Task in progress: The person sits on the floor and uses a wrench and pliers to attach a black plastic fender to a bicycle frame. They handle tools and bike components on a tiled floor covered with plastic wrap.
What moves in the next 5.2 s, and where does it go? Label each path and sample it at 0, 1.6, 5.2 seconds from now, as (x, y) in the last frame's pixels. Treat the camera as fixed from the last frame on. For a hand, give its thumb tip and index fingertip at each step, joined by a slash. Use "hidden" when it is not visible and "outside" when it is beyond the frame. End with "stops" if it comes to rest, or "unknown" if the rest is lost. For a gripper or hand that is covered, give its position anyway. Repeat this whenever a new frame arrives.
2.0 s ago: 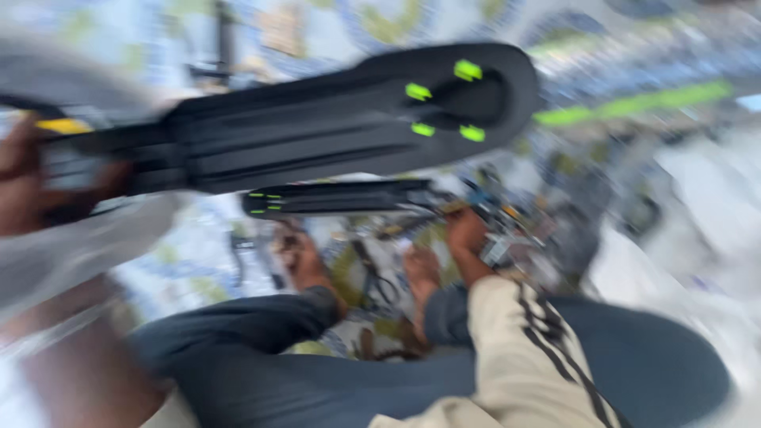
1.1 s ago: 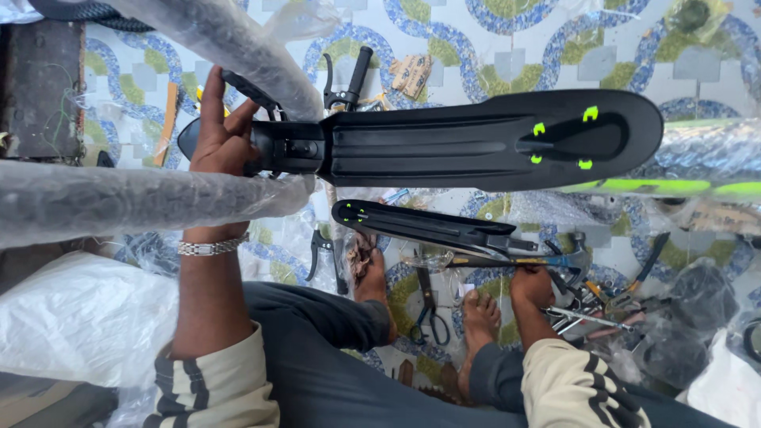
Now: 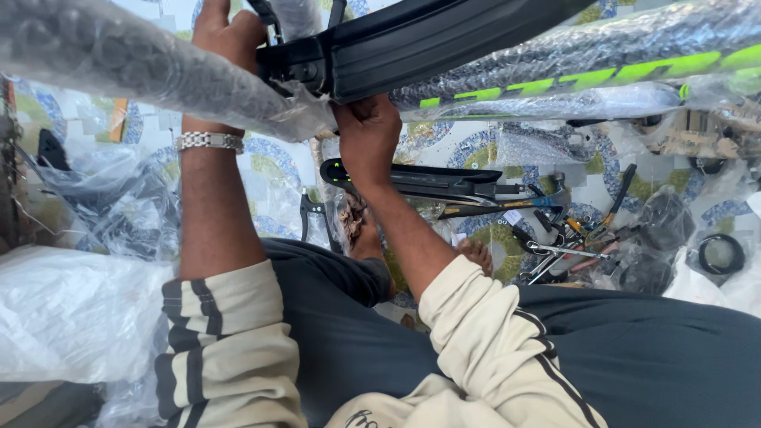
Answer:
black plastic fender with green clips: (404, 42) (401, 65) hidden
left hand: (251, 30)/(246, 8) (237, 53)/(237, 35) unknown
right hand: (335, 99)/(340, 99) (332, 100)/(339, 103) (493, 228)/(495, 226)

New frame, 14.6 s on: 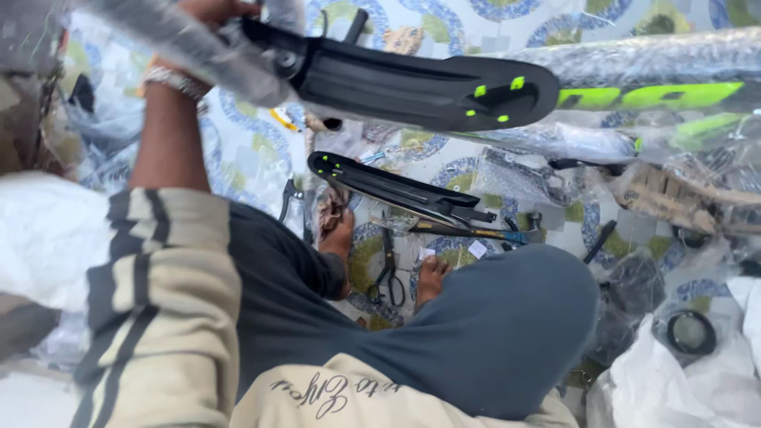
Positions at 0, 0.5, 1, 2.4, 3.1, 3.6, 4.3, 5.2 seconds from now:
black plastic fender with green clips: (386, 86) (385, 65) (383, 42) (435, 50) (439, 18) (439, 25) (453, 34) (445, 52)
silver wrench: hidden hidden hidden (397, 187) (397, 178) (344, 126) (364, 143) (350, 127)
right hand: (572, 245)/(578, 250) (690, 329)/(687, 338) (683, 327)/(679, 322) (395, 203)/(385, 202) (401, 190)/(391, 188) (352, 124)/(359, 84) (336, 112)/(344, 85) (359, 125)/(368, 85)

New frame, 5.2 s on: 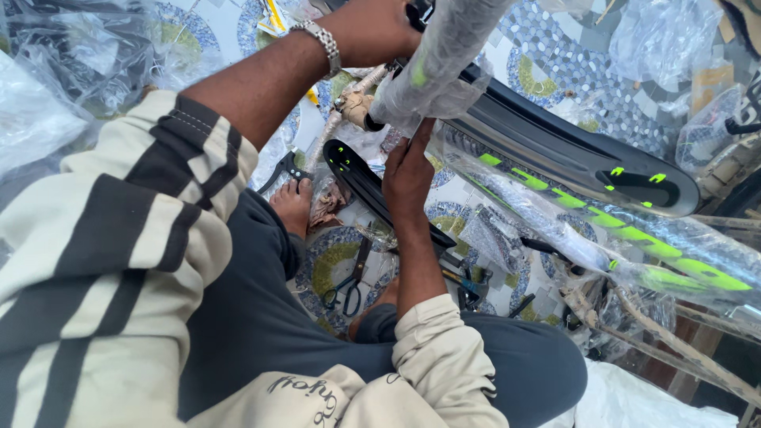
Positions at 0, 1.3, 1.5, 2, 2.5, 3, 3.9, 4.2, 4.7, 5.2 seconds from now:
black plastic fender with green clips: (529, 133) (546, 134) (548, 131) (565, 121) (545, 126) (556, 113) (544, 114) (541, 129) (553, 106) (552, 121)
silver wrench: (395, 140) (416, 138) (415, 137) (410, 181) (419, 140) (439, 173) (437, 158) (409, 156) (430, 168) (420, 147)
left hand: (435, 46)/(436, 17) (430, 43)/(418, 26) (435, 40)/(421, 29) (434, 47)/(446, 4) (437, 43)/outside (440, 46)/outside (445, 47)/outside (448, 24)/(463, 2) (433, 49)/outside (446, 22)/outside
right hand: (402, 142)/(434, 114) (411, 139)/(444, 114) (412, 135)/(441, 110) (422, 148)/(454, 116) (413, 136)/(444, 110) (448, 138)/(466, 113) (429, 127)/(441, 107) (408, 145)/(448, 113) (435, 140)/(457, 113) (413, 144)/(450, 116)

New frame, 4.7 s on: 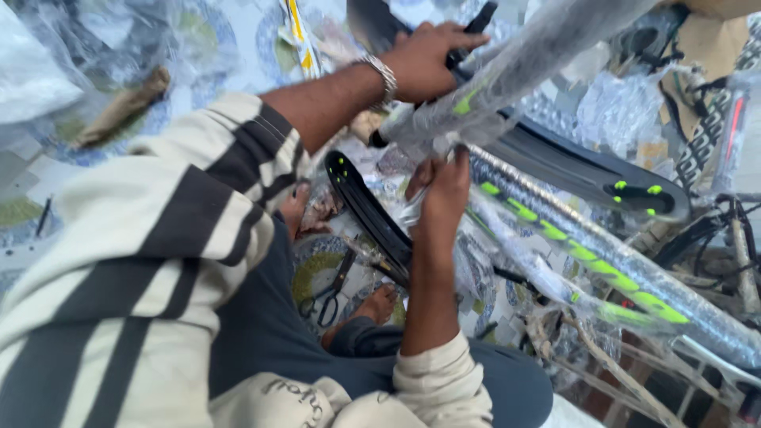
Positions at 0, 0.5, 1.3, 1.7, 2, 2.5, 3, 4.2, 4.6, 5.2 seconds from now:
black plastic fender with green clips: (541, 152) (537, 165) (540, 165) (523, 170) (539, 164) (533, 168) (539, 169) (526, 176) (529, 173) (516, 151)
silver wrench: (426, 190) (419, 170) (419, 190) (413, 172) (418, 191) (410, 171) (409, 174) (408, 174) (421, 167) (412, 191)
left hand: (445, 86)/(484, 41) (458, 65)/(486, 40) (449, 78)/(484, 39) (450, 84)/(486, 41) (454, 79)/(481, 47) (455, 71)/(487, 38) (456, 72)/(478, 52) (465, 71)/(478, 57) (462, 72)/(481, 49) (446, 89)/(477, 51)
right hand: (436, 165)/(456, 145) (413, 167)/(450, 146) (430, 170)/(461, 145) (409, 165)/(451, 138) (429, 169)/(455, 146) (406, 165)/(442, 141) (408, 162)/(448, 140) (404, 167)/(443, 142) (415, 166)/(453, 144) (416, 168)/(442, 143)

